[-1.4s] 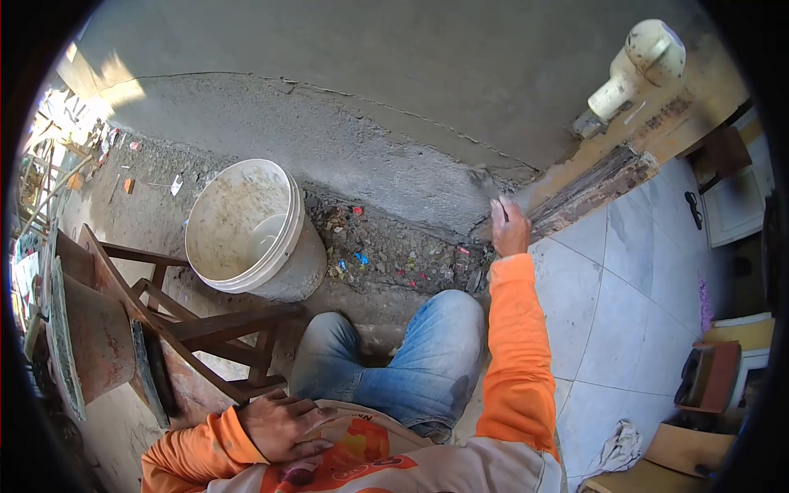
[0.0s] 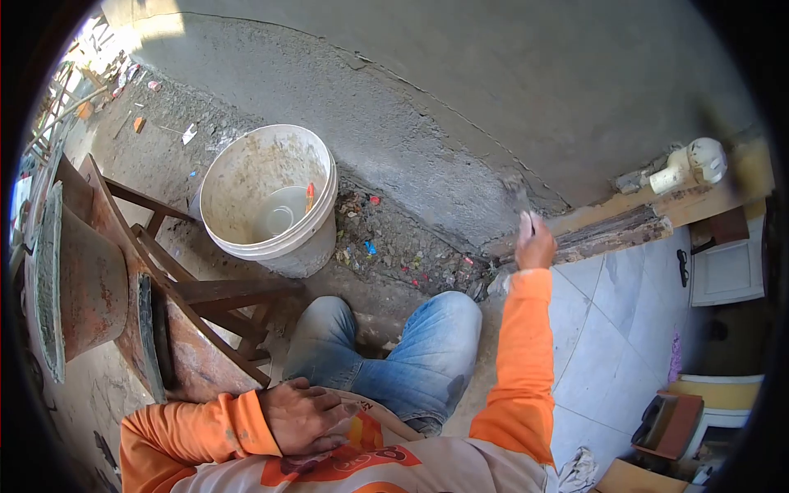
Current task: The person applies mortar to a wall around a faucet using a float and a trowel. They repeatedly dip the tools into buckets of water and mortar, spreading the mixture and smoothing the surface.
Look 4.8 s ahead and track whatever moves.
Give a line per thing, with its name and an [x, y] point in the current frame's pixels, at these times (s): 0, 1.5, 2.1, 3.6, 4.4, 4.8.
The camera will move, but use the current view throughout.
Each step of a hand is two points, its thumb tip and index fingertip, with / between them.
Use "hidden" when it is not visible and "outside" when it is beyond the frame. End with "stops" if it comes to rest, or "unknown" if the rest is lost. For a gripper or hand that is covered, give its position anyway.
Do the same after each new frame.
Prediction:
small metal putty knife trowel: [521, 203] [485, 171] [478, 183] [450, 130] [428, 108] [435, 117]
right hand: [523, 207]/[527, 205] [478, 166]/[486, 165] [473, 178]/[480, 180] [460, 148]/[464, 141] [441, 124]/[446, 120] [440, 125]/[446, 122]

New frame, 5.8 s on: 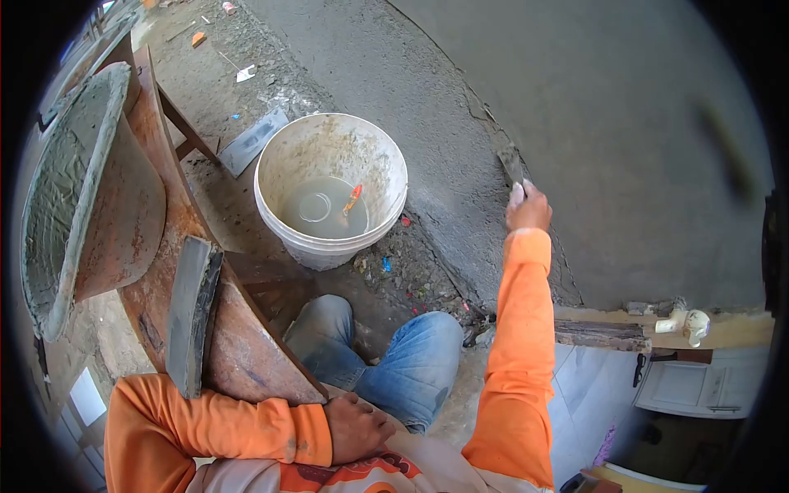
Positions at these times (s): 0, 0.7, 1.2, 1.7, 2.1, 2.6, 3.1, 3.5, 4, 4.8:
small metal putty knife trowel: [514, 170] [490, 130] [489, 123] [477, 113] [462, 92] [421, 106] [560, 315] [569, 322] [566, 318] [565, 303]
right hand: [515, 176]/[519, 171] [500, 145]/[505, 146] [489, 131]/[492, 134] [477, 118]/[482, 121] [460, 99]/[466, 100] [432, 118]/[435, 117] [557, 326]/[564, 318] [569, 332]/[573, 326] [566, 330]/[571, 325] [565, 319]/[570, 314]

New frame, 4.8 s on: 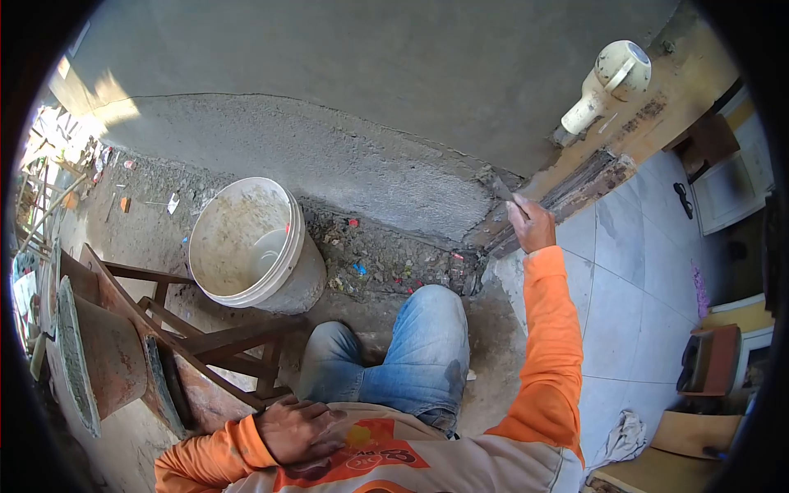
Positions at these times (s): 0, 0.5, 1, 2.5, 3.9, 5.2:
small metal putty knife trowel: [503, 191] [512, 194] [520, 199] [517, 204] [516, 202] [472, 176]
right hand: [515, 206]/[520, 197] [520, 208]/[525, 201] [527, 211]/[531, 203] [523, 218]/[528, 211] [520, 209]/[524, 201] [488, 191]/[492, 183]

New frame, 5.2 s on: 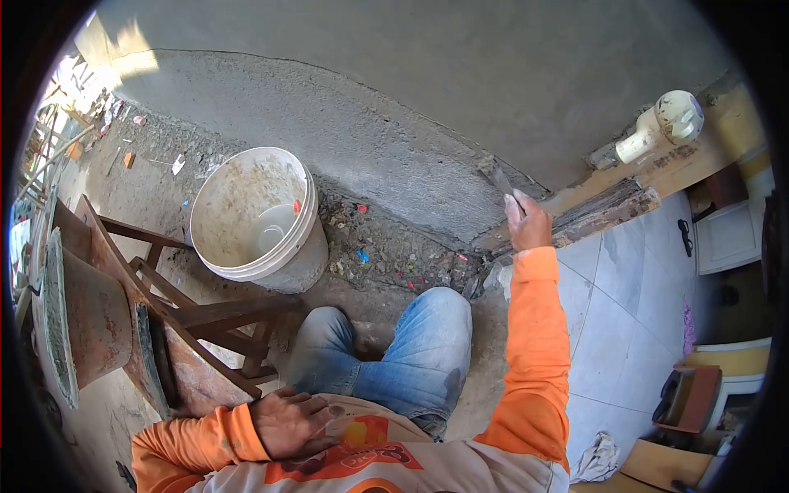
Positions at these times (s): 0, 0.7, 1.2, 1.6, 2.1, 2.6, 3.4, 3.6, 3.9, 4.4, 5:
small metal putty knife trowel: [501, 181] [494, 177] [451, 149] [447, 143] [384, 108] [391, 113] [384, 157] [370, 187] [315, 136] [239, 205] [314, 223]
left hand: [335, 441]/[337, 409] [332, 438]/[336, 408] [329, 444]/[336, 411] [330, 444]/[336, 412] [332, 442]/[333, 411] [332, 441]/[334, 413] [328, 437]/[334, 406] [330, 437]/[334, 404] [325, 437]/[327, 410] [321, 431]/[324, 420] [356, 397]/[357, 388]
right hand: [515, 198]/[519, 192] [494, 184]/[500, 180] [464, 163]/[472, 160] [444, 148]/[454, 145] [397, 121]/[410, 117] [391, 117]/[402, 112] [390, 168]/[401, 158] [375, 177]/[388, 167] [320, 172]/[333, 159] [248, 204]/[252, 191] [301, 205]/[304, 203]

